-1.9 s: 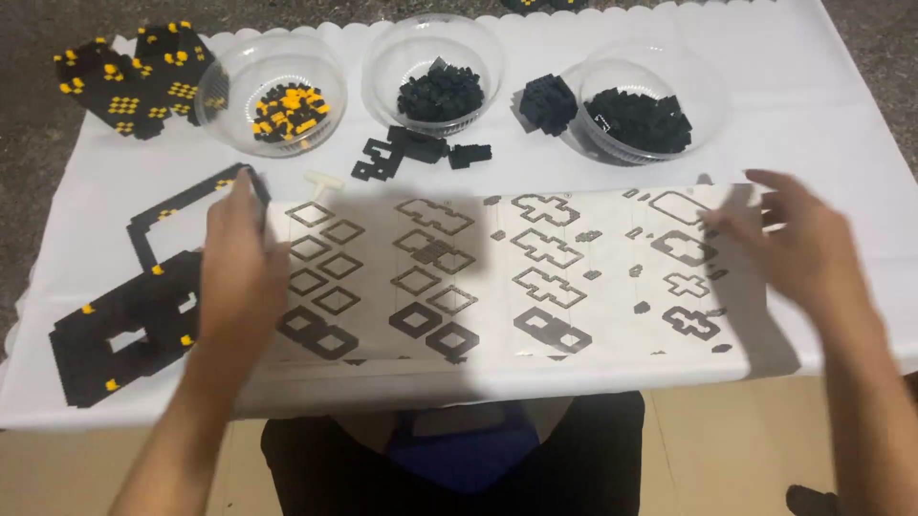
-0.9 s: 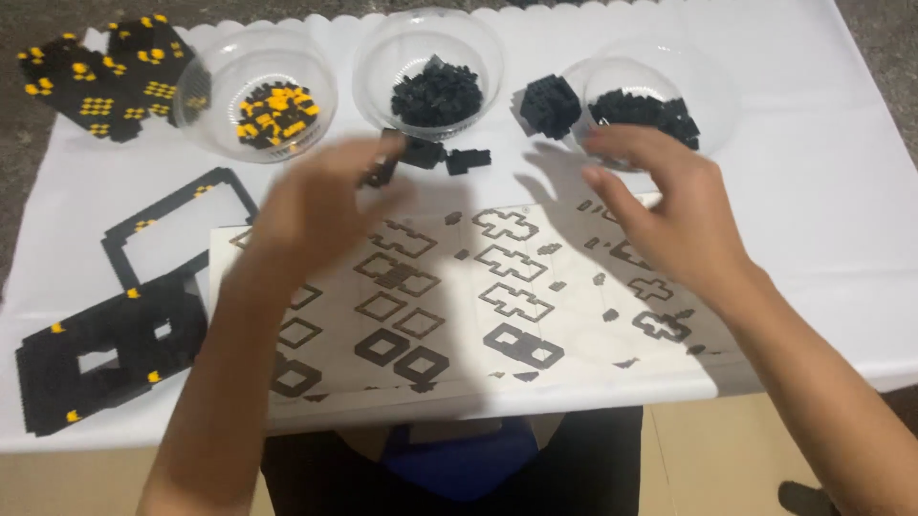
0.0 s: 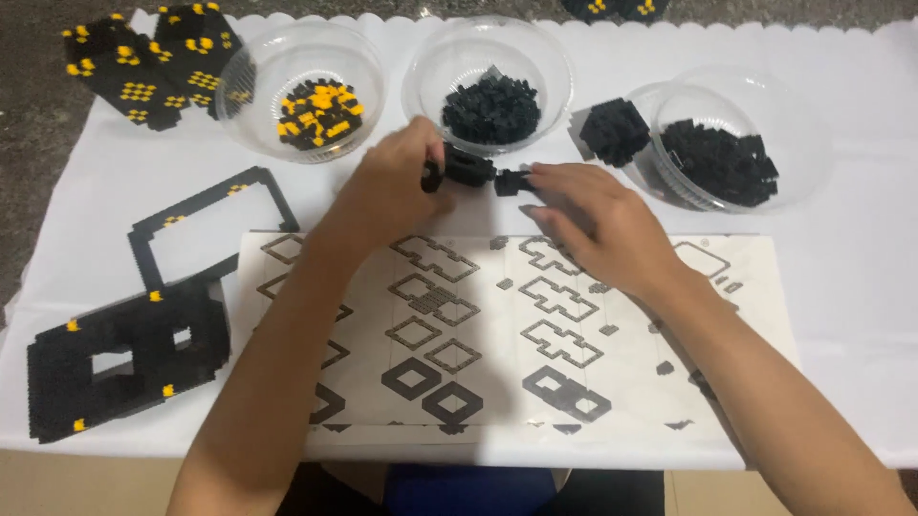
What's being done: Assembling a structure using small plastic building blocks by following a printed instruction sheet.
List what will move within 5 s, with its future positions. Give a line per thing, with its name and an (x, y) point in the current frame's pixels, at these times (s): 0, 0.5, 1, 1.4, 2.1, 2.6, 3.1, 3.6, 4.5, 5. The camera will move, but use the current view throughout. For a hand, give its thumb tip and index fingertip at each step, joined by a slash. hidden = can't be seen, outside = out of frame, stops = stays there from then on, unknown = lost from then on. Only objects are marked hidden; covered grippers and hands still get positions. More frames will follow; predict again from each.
hollow black block assembly: (465, 168) (464, 167) (472, 173) (468, 169) (547, 185) (541, 173) (547, 183) (551, 192) (557, 193) (569, 169)
small stepped black block piece: (512, 182) (525, 182) (527, 184) (537, 177) hidden hidden hidden hidden hidden hidden
left hand: (458, 188)/(431, 163) (436, 184)/(432, 144) (417, 161)/(435, 162) (477, 187)/(442, 126) (550, 220)/(557, 138) (557, 201)/(552, 152) (531, 171)/(544, 170) (548, 191)/(546, 186) (542, 171)/(571, 159) (534, 180)/(546, 145)
right hand: (537, 204)/(529, 185) (566, 201)/(543, 187) (571, 207)/(554, 182) (556, 224)/(534, 196) (566, 210)/(545, 167) (565, 217)/(554, 206) (565, 215)/(570, 180) (587, 194)/(581, 174) (586, 207)/(588, 166) (567, 212)/(601, 126)

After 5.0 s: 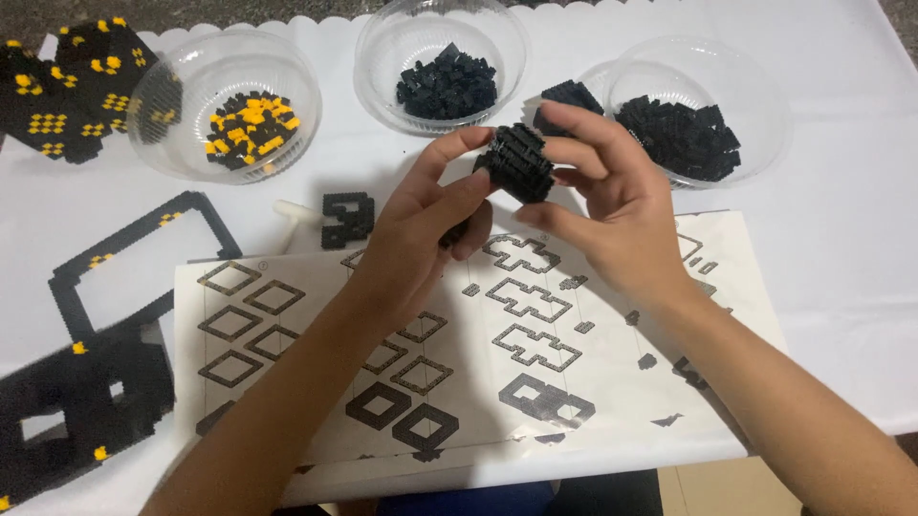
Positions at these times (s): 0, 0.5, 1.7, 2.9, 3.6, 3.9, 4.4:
hollow black block assembly: (516, 163) (529, 173) (533, 183) (529, 200) (553, 170) (516, 200) (508, 206)
left hand: (480, 180)/(490, 140) (504, 201)/(511, 148) (515, 218)/(503, 172) (523, 216)/(534, 160) (481, 214)/(502, 152) (528, 217)/(513, 159) (535, 236)/(509, 172)
right hand: (518, 210)/(543, 114) (555, 182)/(549, 144) (552, 184)/(528, 139) (539, 207)/(518, 146) (569, 162)/(539, 130) (529, 195)/(496, 164) (529, 200)/(499, 153)

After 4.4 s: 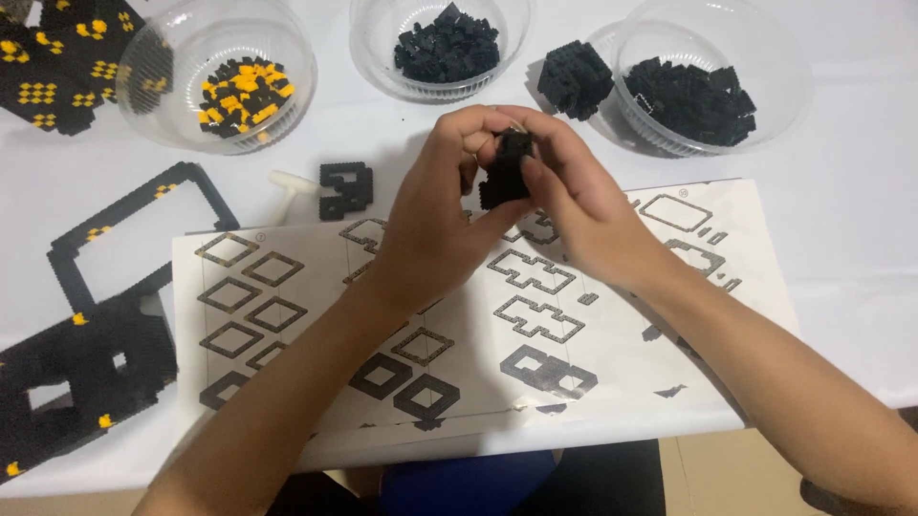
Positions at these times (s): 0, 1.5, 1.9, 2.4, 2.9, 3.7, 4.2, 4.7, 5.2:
hollow black block assembly: (506, 169) (515, 163) (526, 160) (518, 156) (536, 139) (489, 183) stops
flat black studded block plate: hidden hidden hidden hidden (485, 131) (496, 136) (515, 176) (556, 228) (549, 250)
left hand: (535, 202)/(507, 132) (523, 194)/(494, 159) (519, 168)/(501, 130) (536, 176)/(520, 185) (464, 114)/(481, 101) (468, 129)/(487, 105) (504, 165)/(519, 143) (531, 211)/(543, 170) (532, 226)/(535, 195)
right hand: (529, 162)/(498, 113) (535, 172)/(532, 105) (533, 174)/(526, 102) (547, 177)/(521, 119) (557, 120)/(538, 74) (519, 151)/(495, 149) (530, 201)/(529, 183) (565, 223)/(556, 214) (561, 250)/(551, 231)

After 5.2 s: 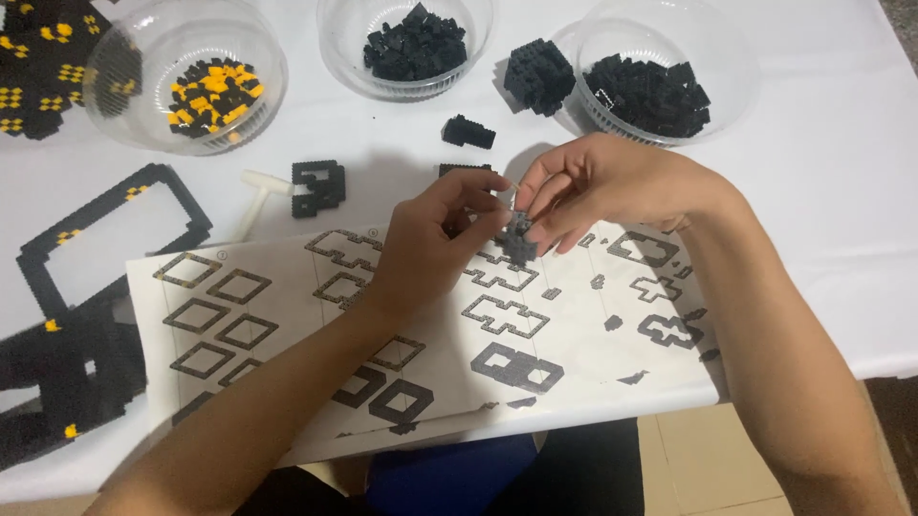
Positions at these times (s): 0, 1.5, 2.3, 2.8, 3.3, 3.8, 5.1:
flat black studded block plate: (516, 239) (514, 205) (487, 211) (484, 210) (454, 222) (471, 208) (471, 197)
small black brick section: hidden hidden (390, 218) (405, 206) (408, 201) (408, 211) (407, 189)
left hand: (500, 217)/(502, 187) (392, 175)/(410, 141) (399, 249)/(417, 206) (400, 236)/(411, 197) (403, 220)/(419, 189) (398, 211)/(438, 179) (399, 190)/(405, 159)
right hand: (527, 239)/(519, 221) (537, 204)/(517, 185) (507, 214)/(491, 192) (511, 203)/(488, 190) (478, 217)/(451, 200) (488, 197)/(465, 183) (495, 191)/(475, 171)

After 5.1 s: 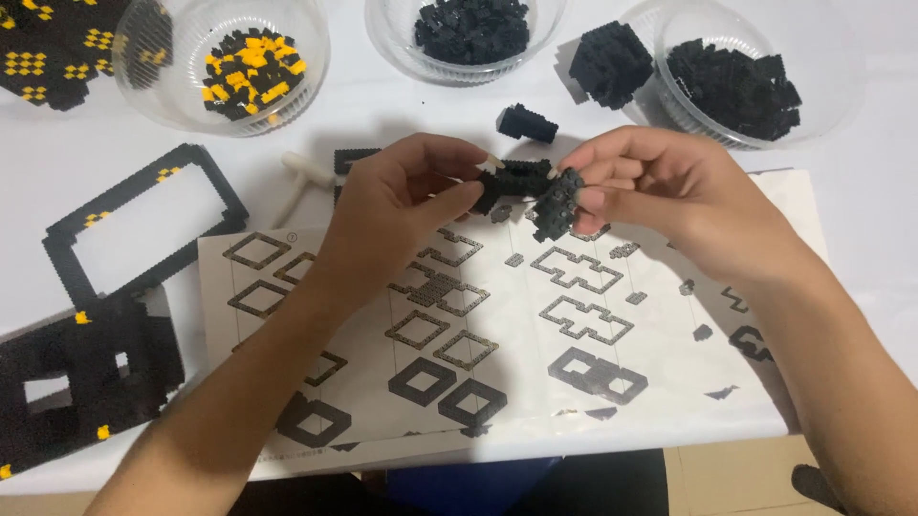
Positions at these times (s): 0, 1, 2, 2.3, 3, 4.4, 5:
flat black studded block plate: (556, 204) (551, 209) (548, 224) (554, 224) (518, 231) (555, 197) (572, 179)
small black brick section: (486, 192) (490, 209) (483, 203) (487, 205) (494, 212) (456, 168) (455, 168)
left hand: (477, 194)/(486, 159) (481, 205)/(480, 174) (472, 195)/(473, 174) (474, 198)/(480, 173) (483, 211)/(488, 183) (445, 165)/(469, 140) (447, 166)/(467, 141)
right hand: (586, 198)/(563, 175) (565, 194)/(534, 184) (568, 211)/(536, 201) (573, 209)/(543, 201) (545, 249)/(533, 207) (581, 220)/(553, 180) (603, 186)/(573, 148)

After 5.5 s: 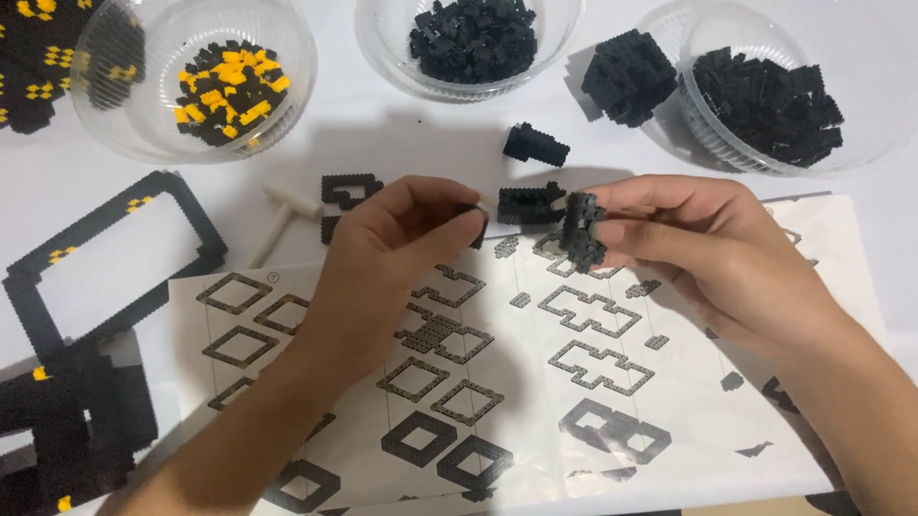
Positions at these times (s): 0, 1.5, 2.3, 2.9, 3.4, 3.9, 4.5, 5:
flat black studded block plate: (581, 231) (544, 221) (576, 195) (586, 192) (581, 200) (547, 231) (552, 234) (559, 212)
small black brick section: (476, 225) (499, 214) (483, 206) (467, 212) (481, 223) (522, 245) (531, 245) (480, 199)
left hand: (476, 224)/(478, 202) (494, 218)/(502, 189) (486, 222)/(487, 160) (483, 222)/(469, 175) (494, 231)/(485, 190) (527, 252)/(532, 200) (529, 255)/(532, 197) (475, 212)/(468, 156)
right hand: (610, 237)/(585, 206) (565, 254)/(549, 192) (592, 223)/(587, 182) (602, 224)/(598, 177) (597, 224)/(585, 190) (567, 247)/(550, 209) (565, 250)/(545, 214) (581, 237)/(560, 204)

